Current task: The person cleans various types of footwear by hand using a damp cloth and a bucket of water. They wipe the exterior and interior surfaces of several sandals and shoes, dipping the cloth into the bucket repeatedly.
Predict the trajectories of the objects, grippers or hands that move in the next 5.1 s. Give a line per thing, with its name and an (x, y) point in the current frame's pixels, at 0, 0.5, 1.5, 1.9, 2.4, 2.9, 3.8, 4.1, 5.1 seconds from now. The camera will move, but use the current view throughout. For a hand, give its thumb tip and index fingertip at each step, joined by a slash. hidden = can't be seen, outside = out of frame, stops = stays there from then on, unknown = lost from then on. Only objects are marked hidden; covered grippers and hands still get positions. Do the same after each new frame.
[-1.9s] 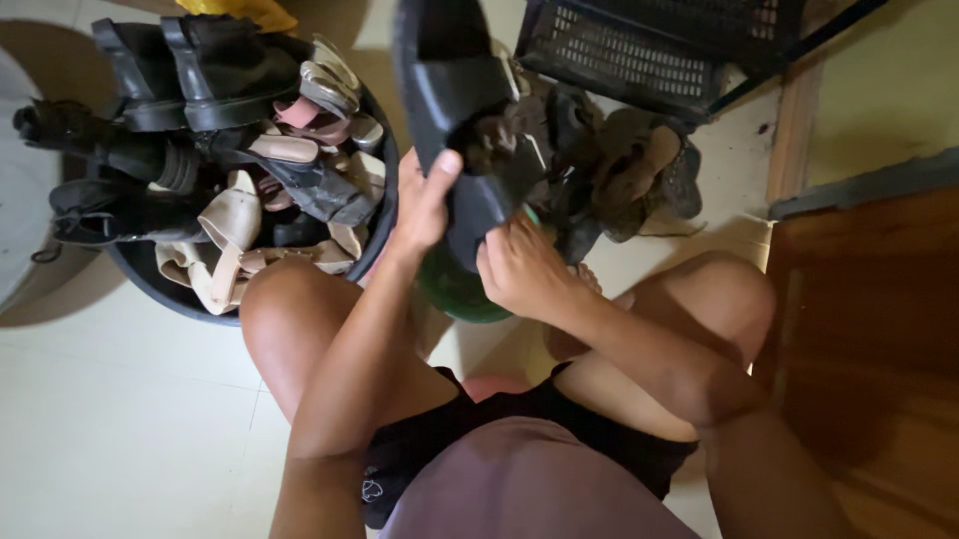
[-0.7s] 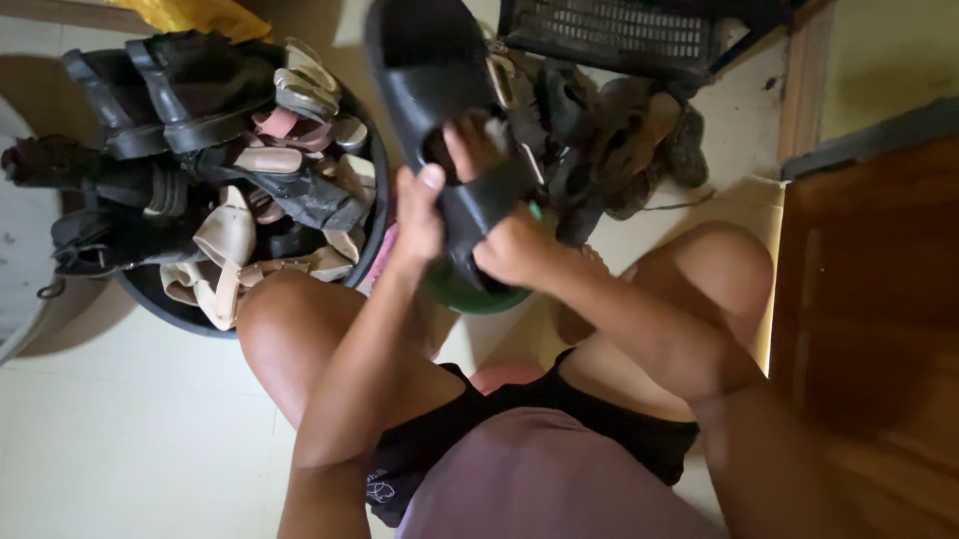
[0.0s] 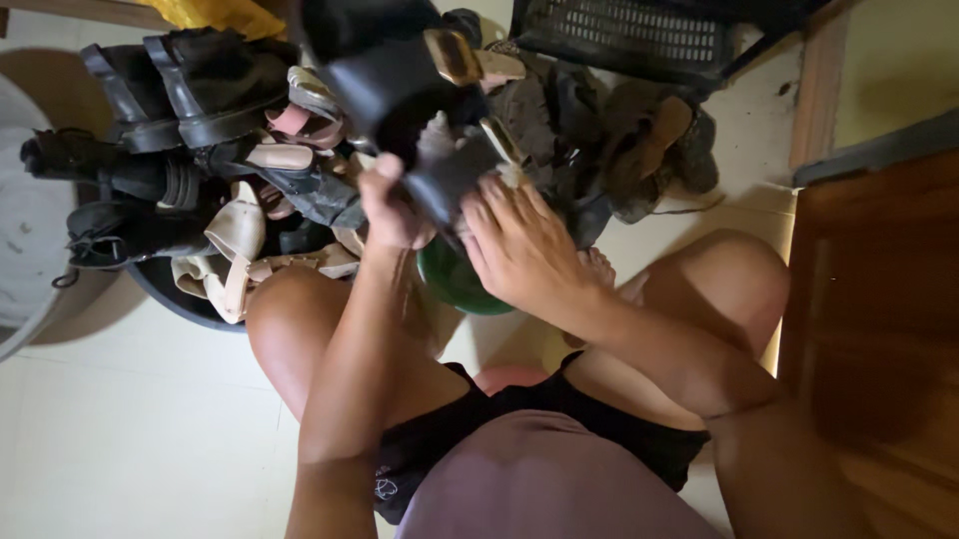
black sandal with gold buckles: (412, 105) (479, 121) (535, 215) (514, 225) (460, 199) (380, 189) (444, 171) (409, 139) outside
cleaning cloth with blue stars: (465, 157) (638, 198) (655, 94) (563, 111) (525, 86) (619, 173) (530, 164) (541, 182) (624, 141)
left hand: (384, 162)/(425, 127) (487, 198)/(440, 112) (525, 294)/(528, 154) (490, 269)/(499, 174) (417, 190)/(472, 147) (371, 184)/(426, 198) (384, 144)/(445, 123) (328, 127)/(388, 91) (413, 124)/(426, 113)
right hand: (474, 238)/(474, 209) (631, 157)/(619, 146) (732, 25)/(671, 27) (645, 159)/(617, 126) (557, 140)/(542, 101) (624, 136)/(614, 122) (536, 169)/(535, 154) (533, 203)/(526, 168) (631, 97)/(659, 84)

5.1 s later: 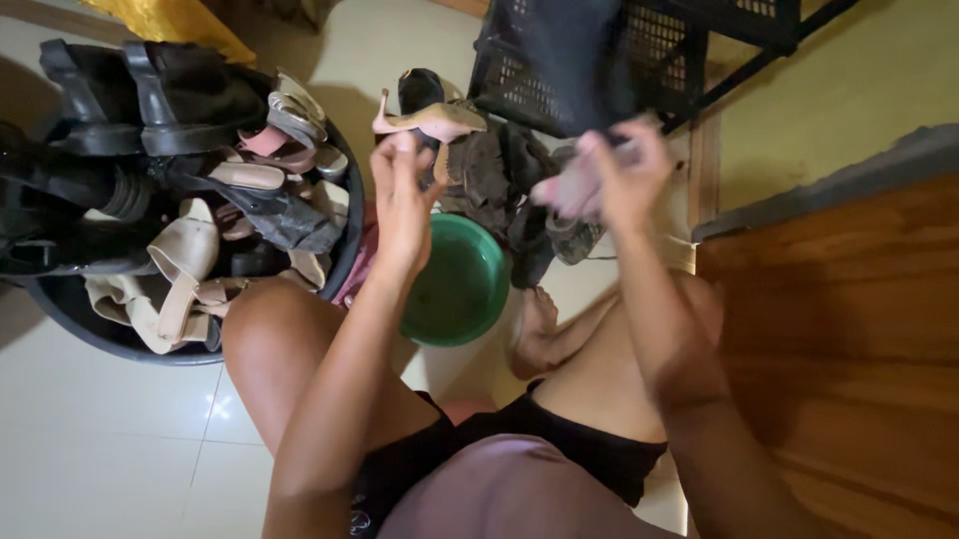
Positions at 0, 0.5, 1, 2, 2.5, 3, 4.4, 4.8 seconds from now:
black sandal with gold buckles: (420, 90) (420, 90) (420, 90) (433, 88) (428, 64) (416, 18) (450, 198) (466, 147)
cleaning cloth with blue stars: (581, 183) (582, 132) (583, 88) (471, 104) (443, 95) (447, 28) (475, 294) (503, 199)
left hand: (397, 145)/(406, 138) (502, 219)/(483, 208) (498, 296)/(472, 260) (484, 285)/(454, 242) (479, 276)/(449, 234) (467, 253)/(433, 220) (468, 255)/(428, 208) (492, 246)/(445, 188)

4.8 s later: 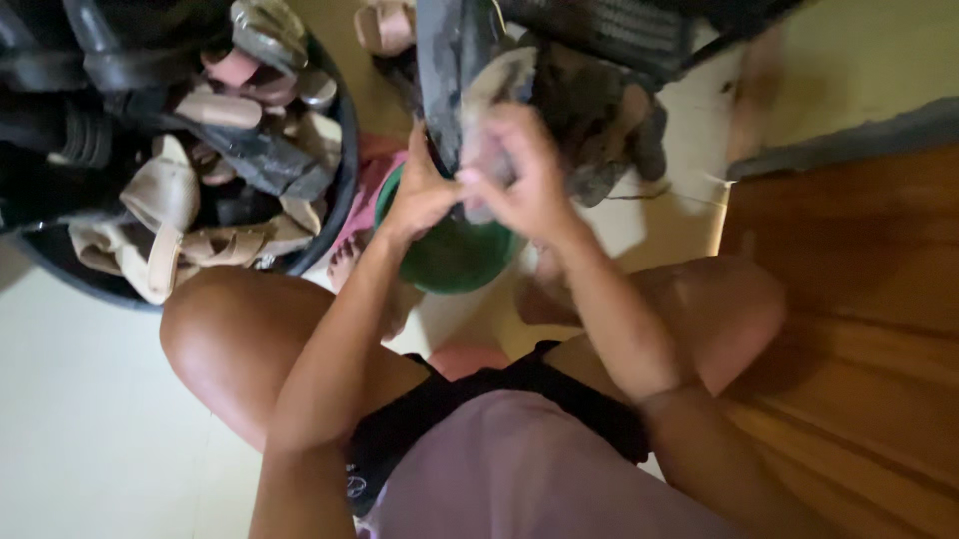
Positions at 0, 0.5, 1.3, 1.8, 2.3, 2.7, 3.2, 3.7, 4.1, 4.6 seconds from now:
black sandal with gold buckles: (457, 67) (512, 50) (547, 46) (570, 86) (576, 60) outside outside outside (539, 2) (482, 37)
cleaning cloth with blue stars: (494, 127) (530, 101) (547, 77) outside (565, 21) (549, 130) (542, 126) (528, 98) (484, 168) (564, 160)
left hand: (483, 183)/(434, 115) (513, 183)/(468, 103) (514, 193)/(489, 115) (526, 191)/(494, 117) (543, 179)/(511, 105) (535, 167)/(492, 75) (522, 157)/(481, 52) (481, 121)/(480, 58) (473, 95)/(499, 89) (470, 70)/(466, 47)
right hand: (479, 164)/(490, 112) (503, 75)/(516, 72) (483, 96)/(513, 107) outside (553, 8)/(574, 35) (536, 112)/(556, 120) (531, 109)/(540, 95) (516, 94)/(527, 64) (472, 166)/(478, 150) (571, 150)/(582, 145)

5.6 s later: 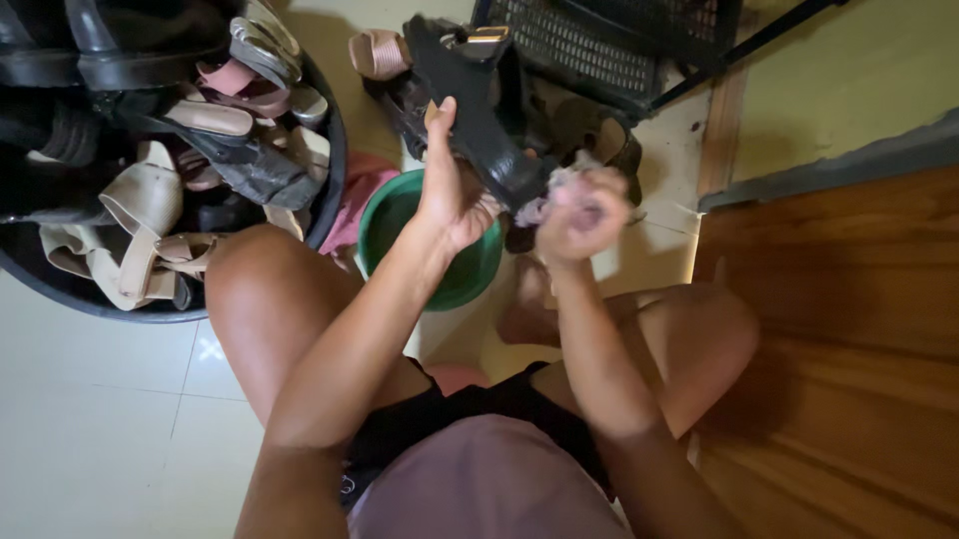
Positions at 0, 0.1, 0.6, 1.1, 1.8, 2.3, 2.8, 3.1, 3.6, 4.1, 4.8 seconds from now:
black sandal with gold buckles: (477, 108) (477, 95) (476, 98) (503, 122) (476, 120) (479, 115) (476, 107) (474, 100) (484, 141) (509, 173) (504, 156)
cleaning cloth with blue stars: (572, 195) (581, 184) (513, 187) (565, 145) (542, 153) (547, 132) (610, 126) (498, 206) (532, 152) (599, 113) (602, 110)
left hand: (448, 97)/(510, 119) (448, 100)/(513, 123) (437, 113)/(508, 144) (441, 106)/(536, 129) (411, 116)/(514, 145) (435, 124)/(495, 129) (463, 169)/(482, 140) (451, 155)/(460, 152) (474, 202)/(477, 197) (492, 227)/(498, 216) (491, 216)/(501, 202)
right hand: (565, 188)/(586, 193) (577, 174)/(607, 174) (498, 206)/(529, 194) (571, 177)/(587, 169) (563, 176)/(561, 173) (529, 142)/(550, 111) (613, 127)/(654, 105) (471, 233)/(499, 202) (515, 150)/(541, 168) (575, 106)/(605, 120) (597, 81)/(617, 109)

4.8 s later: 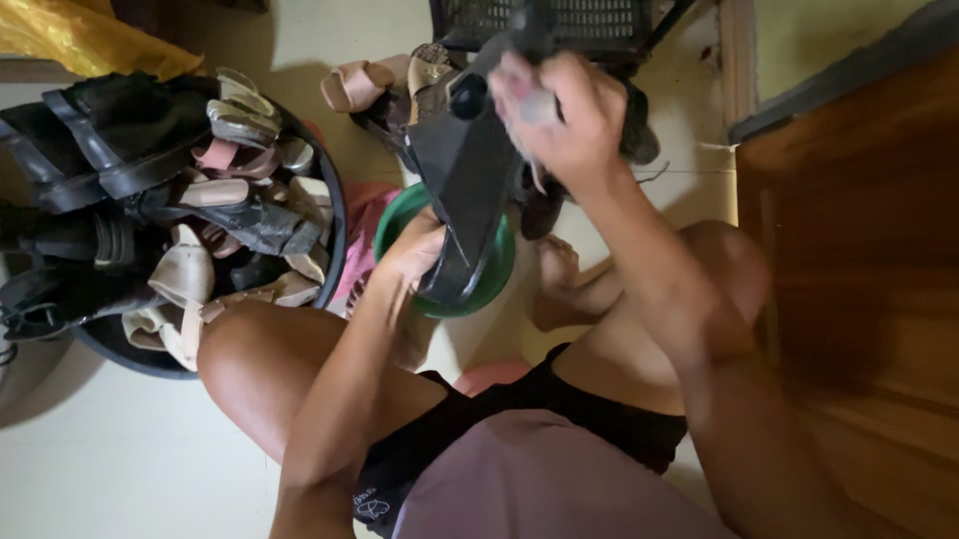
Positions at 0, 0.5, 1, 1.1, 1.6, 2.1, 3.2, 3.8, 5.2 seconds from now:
black sandal with gold buckles: (472, 165) (457, 134) (447, 135) (452, 140) (473, 179) (497, 185) (465, 149) (508, 213) (487, 148)
cleaning cloth with blue stars: (524, 105) (457, 236) (463, 185) (453, 226) (542, 107) (599, 48) (476, 215) (493, 158) (476, 186)
left hand: (472, 226)/(483, 209) (452, 210)/(456, 196) (447, 211)/(452, 196) (443, 213)/(448, 193) (469, 240)/(471, 221) (475, 256)/(479, 235) (458, 216)/(457, 194) (500, 258)/(476, 186) (460, 221)/(454, 197)
right hand: (510, 78)/(539, 99) (434, 244)/(462, 237) (445, 173)/(468, 183) (438, 220)/(462, 224) (511, 107)/(540, 116) (571, 29)/(609, 44) (453, 207)/(479, 215) (471, 147)/(505, 149) (462, 215)/(455, 183)

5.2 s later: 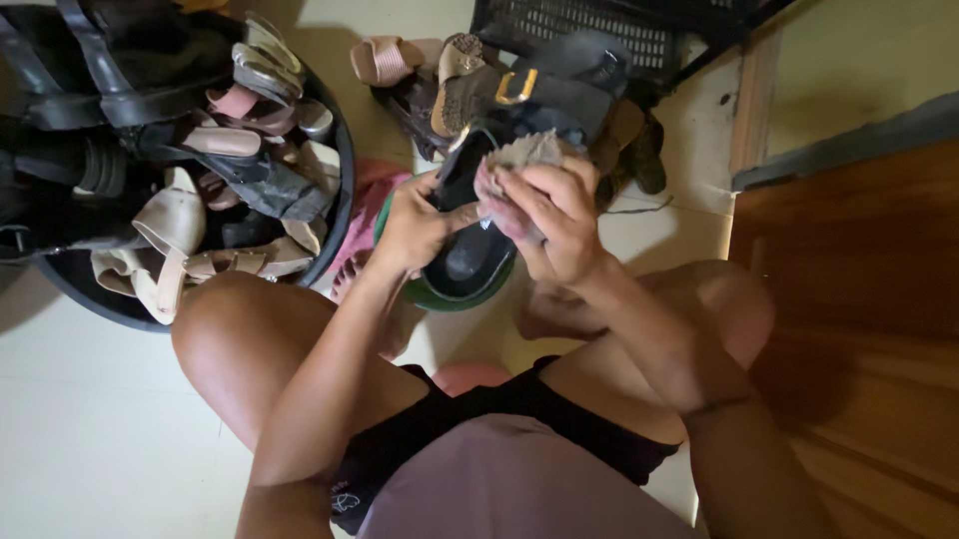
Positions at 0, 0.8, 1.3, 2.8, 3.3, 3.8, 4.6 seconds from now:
black sandal with gold buckles: (524, 142) (482, 123) (500, 163) (515, 131) (473, 110) (464, 114) (471, 119)
cleaning cloth with blue stars: (517, 177) (488, 195) (592, 76) hidden (538, 106) (534, 132) (573, 155)
left hand: (485, 210)/(481, 185) (459, 190)/(461, 177) (470, 226)/(483, 217) (507, 211)/(475, 139) (503, 200)/(427, 105) (490, 192)/(410, 94) (473, 208)/(425, 101)
right hand: (496, 204)/(498, 170) (461, 223)/(481, 215) (595, 87)/(599, 75) (583, 145)/(574, 124) (546, 129)/(540, 110) (523, 143)/(521, 131) (577, 135)/(580, 118)

